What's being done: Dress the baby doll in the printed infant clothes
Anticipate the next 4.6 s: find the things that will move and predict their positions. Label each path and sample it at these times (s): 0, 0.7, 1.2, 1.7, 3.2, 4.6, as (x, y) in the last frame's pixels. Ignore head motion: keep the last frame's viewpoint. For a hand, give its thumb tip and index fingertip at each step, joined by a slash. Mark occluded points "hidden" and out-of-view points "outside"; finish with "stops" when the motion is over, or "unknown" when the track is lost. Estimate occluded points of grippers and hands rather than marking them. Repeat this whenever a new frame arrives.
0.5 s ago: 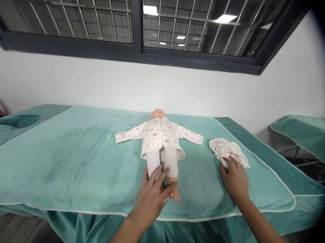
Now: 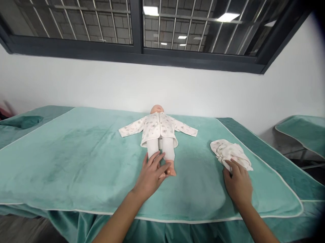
printed baby pants: (231, 154) (192, 165) (172, 204) (160, 215) (172, 211) outside
left hand: (164, 172)/(171, 163) (192, 203)/(182, 168) (152, 197)/(145, 198) (146, 209)/(139, 187) (168, 181)/(169, 162) (157, 225)/(160, 201)
right hand: (226, 168)/(225, 161) (208, 153)/(199, 144) (261, 149)/(274, 139) (194, 218)/(183, 192) (183, 162)/(167, 162) outside

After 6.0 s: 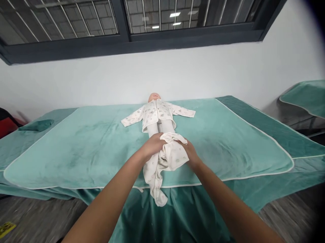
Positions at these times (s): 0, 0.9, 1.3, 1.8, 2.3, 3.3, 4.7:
printed baby pants: (164, 159) (169, 138) (165, 138) (163, 135) (162, 133) stops
left hand: (174, 141)/(174, 140) (170, 130)/(173, 124) (164, 123)/(165, 117) (161, 119)/(157, 115) (159, 116)/(158, 120) (155, 114)/(160, 120) (156, 119)/(158, 121)

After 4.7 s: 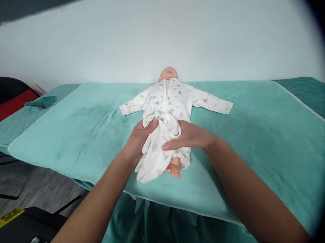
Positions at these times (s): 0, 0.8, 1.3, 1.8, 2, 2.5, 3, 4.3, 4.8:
printed baby pants: (161, 145) (159, 149) (167, 173) (165, 174) (163, 173) (160, 160) (160, 145) (163, 146) (163, 146)
left hand: (159, 120)/(163, 120) (157, 133)/(161, 132) (161, 173)/(158, 161) (153, 182)/(150, 171) (147, 177)/(148, 168) (139, 146)/(143, 149) (141, 120)/(139, 133) (150, 118)/(153, 114) (128, 119)/(125, 118)
right hand: (164, 147)/(154, 135) (161, 140)/(152, 129) (165, 148)/(166, 150) (166, 151)/(167, 154) (162, 152)/(166, 153) (157, 147)/(161, 148) (161, 135)/(166, 139) (170, 119)/(174, 122) (223, 118)/(224, 130)

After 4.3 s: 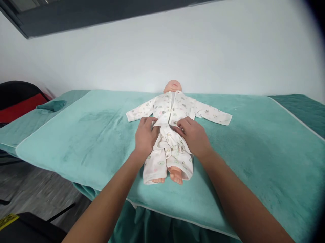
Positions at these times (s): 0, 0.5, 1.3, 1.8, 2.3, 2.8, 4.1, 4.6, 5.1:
printed baby pants: (168, 154) (168, 154) (168, 154) (168, 154) (168, 154) (167, 160) (170, 162) stops
left hand: (156, 126)/(159, 122) (135, 125)/(132, 125) (146, 135)/(147, 141) (148, 135)/(148, 138) (147, 135)/(148, 137) (152, 147)/(157, 141) (152, 156)/(151, 153) (153, 162)/(146, 161) (153, 166)/(149, 167)
right hand: (175, 127)/(178, 131) (224, 129)/(225, 140) (204, 104)/(204, 104) (200, 106)/(199, 102) (196, 107)/(195, 102) (176, 147)/(184, 148) (191, 147)/(193, 148) (185, 149)/(189, 154) (197, 145)/(195, 153)

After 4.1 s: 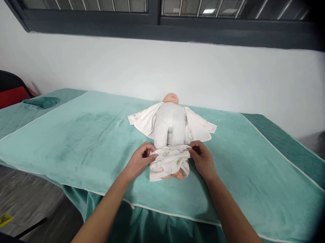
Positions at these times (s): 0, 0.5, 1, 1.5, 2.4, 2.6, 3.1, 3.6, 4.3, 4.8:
printed baby pants: (170, 161) (169, 162) (171, 163) (173, 164) (172, 164) (171, 165) (168, 159) (169, 151) (168, 154) (167, 151)
left hand: (157, 154)/(155, 152) (159, 159)/(152, 159) (159, 162)/(154, 163) (154, 155)/(150, 157) (158, 156)/(151, 160) (158, 155)/(147, 159) (155, 140)/(147, 144) (155, 123)/(149, 129) (157, 130)/(155, 131) (166, 124)/(164, 126)
right hand: (188, 148)/(190, 149) (185, 149)/(187, 154) (194, 146)/(192, 153) (205, 144)/(200, 154) (198, 144)/(197, 154) (200, 143)/(198, 153) (186, 147)/(190, 152) (183, 130)/(186, 135) (180, 135)/(183, 134) (188, 128)/(192, 134)

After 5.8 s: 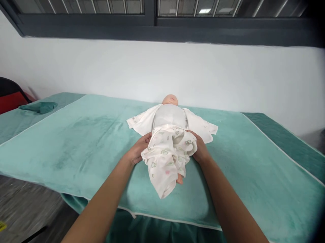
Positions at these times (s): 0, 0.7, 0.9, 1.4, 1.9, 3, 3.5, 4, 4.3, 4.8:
printed baby pants: (167, 155) (166, 153) (167, 153) (172, 155) (170, 157) (168, 154) (166, 152) (165, 148) (166, 149) (165, 145)
left hand: (158, 146)/(159, 138) (160, 142)/(159, 133) (162, 143)/(159, 136) (165, 145)/(162, 138) (154, 138)/(154, 137) (157, 126)/(157, 124) (155, 118)/(154, 119) (157, 108)/(156, 110) (159, 109)/(157, 113) (158, 107)/(156, 113)
right hand: (186, 132)/(182, 135) (180, 144)/(178, 139) (179, 143)/(177, 138) (180, 144)/(178, 139) (186, 136)/(187, 133) (185, 127)/(182, 127) (179, 117)/(181, 122) (180, 111)/(183, 115) (179, 111)/(183, 115) (174, 112)/(178, 115)

